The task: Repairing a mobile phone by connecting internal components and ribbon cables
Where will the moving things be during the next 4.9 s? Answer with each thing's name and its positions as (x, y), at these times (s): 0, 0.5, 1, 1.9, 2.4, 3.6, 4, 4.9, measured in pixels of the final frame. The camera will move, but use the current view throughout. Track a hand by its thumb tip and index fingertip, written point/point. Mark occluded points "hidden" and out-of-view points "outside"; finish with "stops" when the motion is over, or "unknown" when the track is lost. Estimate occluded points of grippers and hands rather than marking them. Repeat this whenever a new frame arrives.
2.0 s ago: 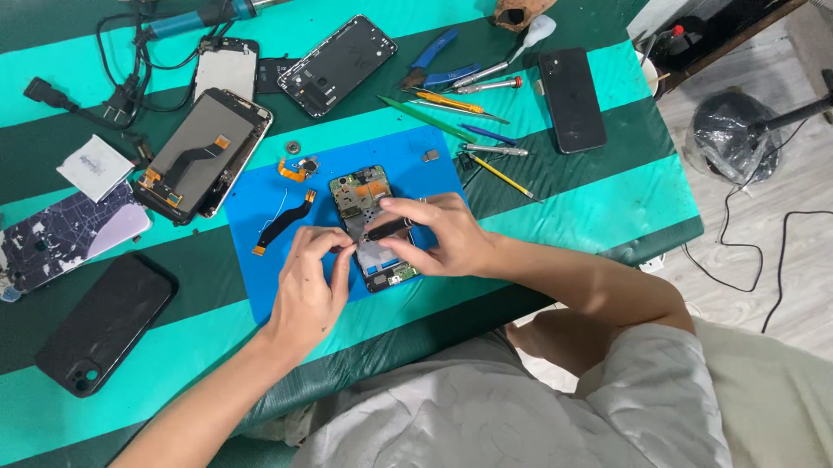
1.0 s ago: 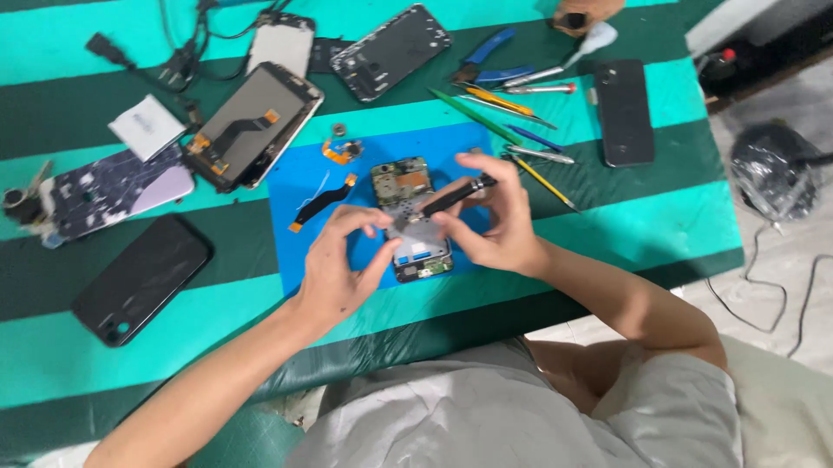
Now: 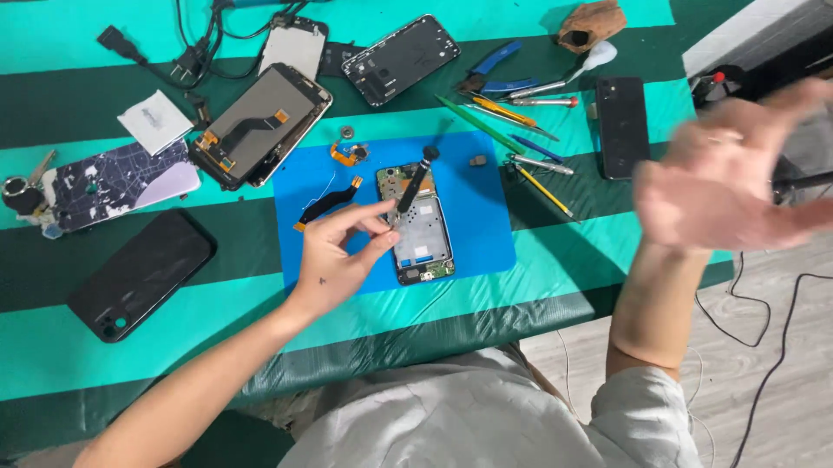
black precision screwdriver: (414, 185) (386, 172) (388, 169) (399, 169) (415, 184) (454, 202) (450, 202) (452, 218)
left hand: (397, 235)/(394, 204) (392, 231)/(390, 210) (396, 234)/(391, 207) (401, 228)/(402, 208) (403, 234)/(407, 224) (407, 241)/(413, 232) (404, 236)/(412, 228) (398, 232)/(400, 227)
right hand: outside/(820, 93) (828, 259)/(820, 229) (768, 269)/(776, 269) (758, 230)/(694, 203) (550, 179)/(542, 169) (458, 204)/(463, 161) (457, 200)/(462, 166) (445, 225)/(462, 202)

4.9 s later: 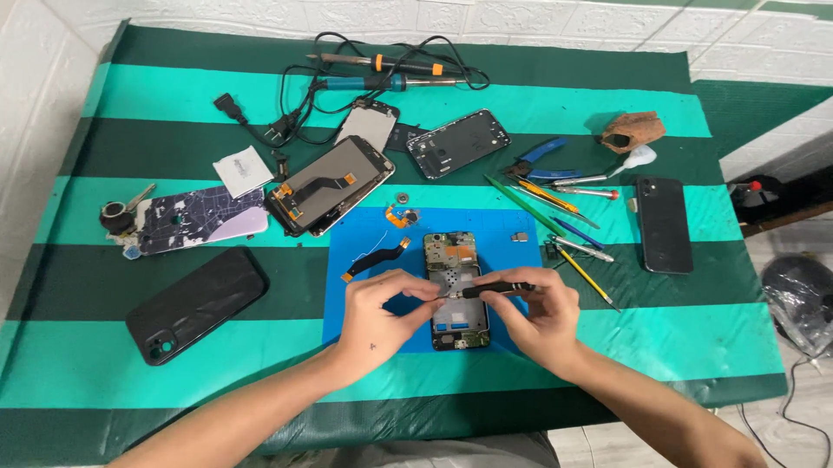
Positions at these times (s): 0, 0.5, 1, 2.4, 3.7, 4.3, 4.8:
black precision screwdriver: (491, 289) (482, 286) (486, 283) (445, 258) (437, 249) stops
smartphone with lit screen: hidden hidden outside (774, 460) (521, 252) (531, 251) (534, 252)
right hand: (483, 294)/(502, 275) (482, 293)/(495, 255) (483, 292)/(495, 250) (807, 456)/(694, 362) (519, 299)/(500, 238) (519, 314)/(512, 237) (510, 308)/(515, 240)

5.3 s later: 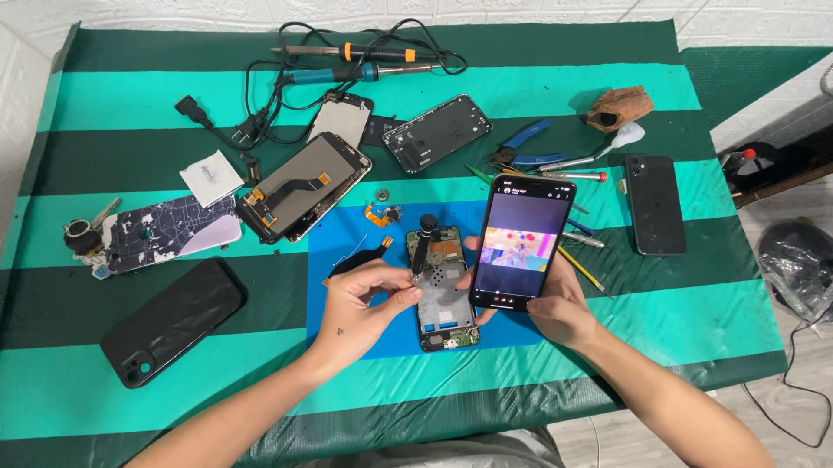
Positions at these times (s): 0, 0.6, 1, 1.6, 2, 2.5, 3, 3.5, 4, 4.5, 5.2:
black precision screwdriver: (422, 250) (393, 260) (390, 276) (432, 268) (424, 261) (411, 259) (394, 275) (413, 261) (446, 271) (395, 264) (392, 289)
left hand: (418, 289)/(416, 278) (418, 293)/(416, 287) (426, 304)/(425, 294) (427, 310)/(425, 298) (428, 303)/(424, 291) (426, 298)/(425, 290) (419, 294)/(432, 267) (427, 305)/(430, 275) (431, 308)/(428, 277) (430, 310)/(419, 301) (428, 309)/(435, 269)

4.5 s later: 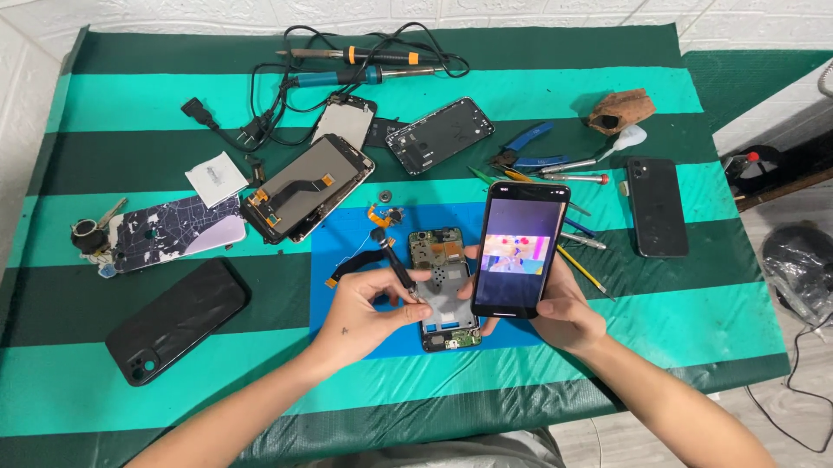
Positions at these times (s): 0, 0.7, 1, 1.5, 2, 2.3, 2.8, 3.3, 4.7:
black precision screwdriver: (397, 265) (394, 289) (396, 286) (400, 282) (393, 279) (397, 275) stops
left hand: (432, 311)/(421, 301) (430, 310)/(437, 270) (432, 310)/(440, 281) (431, 323)/(437, 271) (429, 318)/(423, 253) (431, 316)/(424, 251) (433, 318)/(426, 256) (432, 327)/(428, 255) (435, 331)/(432, 262)
right hand: (540, 317)/(496, 238) (540, 320)/(494, 239) (544, 318)/(494, 238) (545, 318)/(494, 240) (541, 320)/(491, 243) (540, 319)/(491, 244) (542, 319)/(492, 241) (540, 318)/(492, 242) (526, 284)/(491, 239)

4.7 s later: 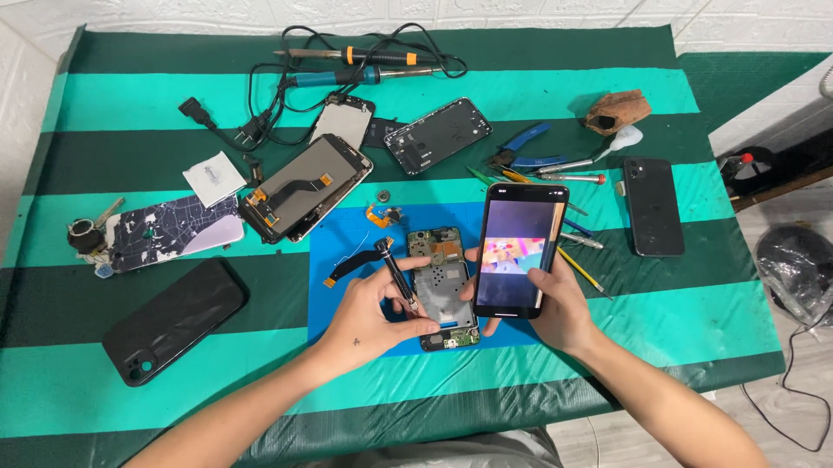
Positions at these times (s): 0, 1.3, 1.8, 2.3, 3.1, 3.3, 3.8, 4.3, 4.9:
black precision screwdriver: (400, 278) (397, 275) (399, 278) (403, 280) (483, 271) (482, 298) (481, 293) (475, 313) (478, 301)
left hand: (433, 330)/(431, 261) (434, 328)/(427, 261) (434, 333)/(430, 262) (436, 333)/(430, 254) (430, 316)/(419, 259) (432, 315)/(417, 261) (427, 313)/(412, 272) (431, 322)/(397, 261) (428, 315)/(406, 266)

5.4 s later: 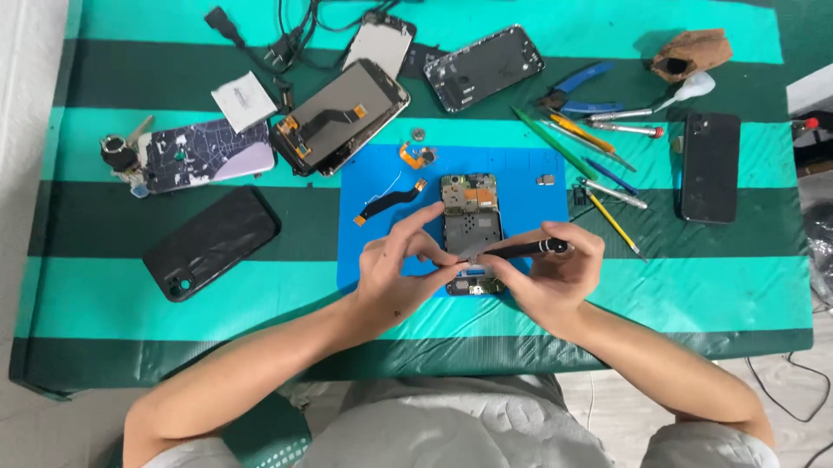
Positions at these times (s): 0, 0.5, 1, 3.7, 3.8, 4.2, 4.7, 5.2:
black precision screwdriver: (518, 250) (509, 259) (518, 236) (525, 226) (525, 226) (525, 226) (526, 232) (510, 196)
left hand: (462, 258)/(447, 209) (457, 256)/(446, 208) (466, 259)/(449, 204) (328, 235)/(277, 148) (417, 209)/(422, 195) (455, 255)/(465, 210) (446, 241)/(456, 228) (433, 232)/(455, 220)
right hand: (485, 257)/(548, 224) (473, 261)/(530, 234) (493, 247)/(551, 205) outside/(826, 320) (688, 266)/(656, 242) (521, 222)/(506, 176) (519, 222)/(521, 191) (519, 191)/(526, 165)

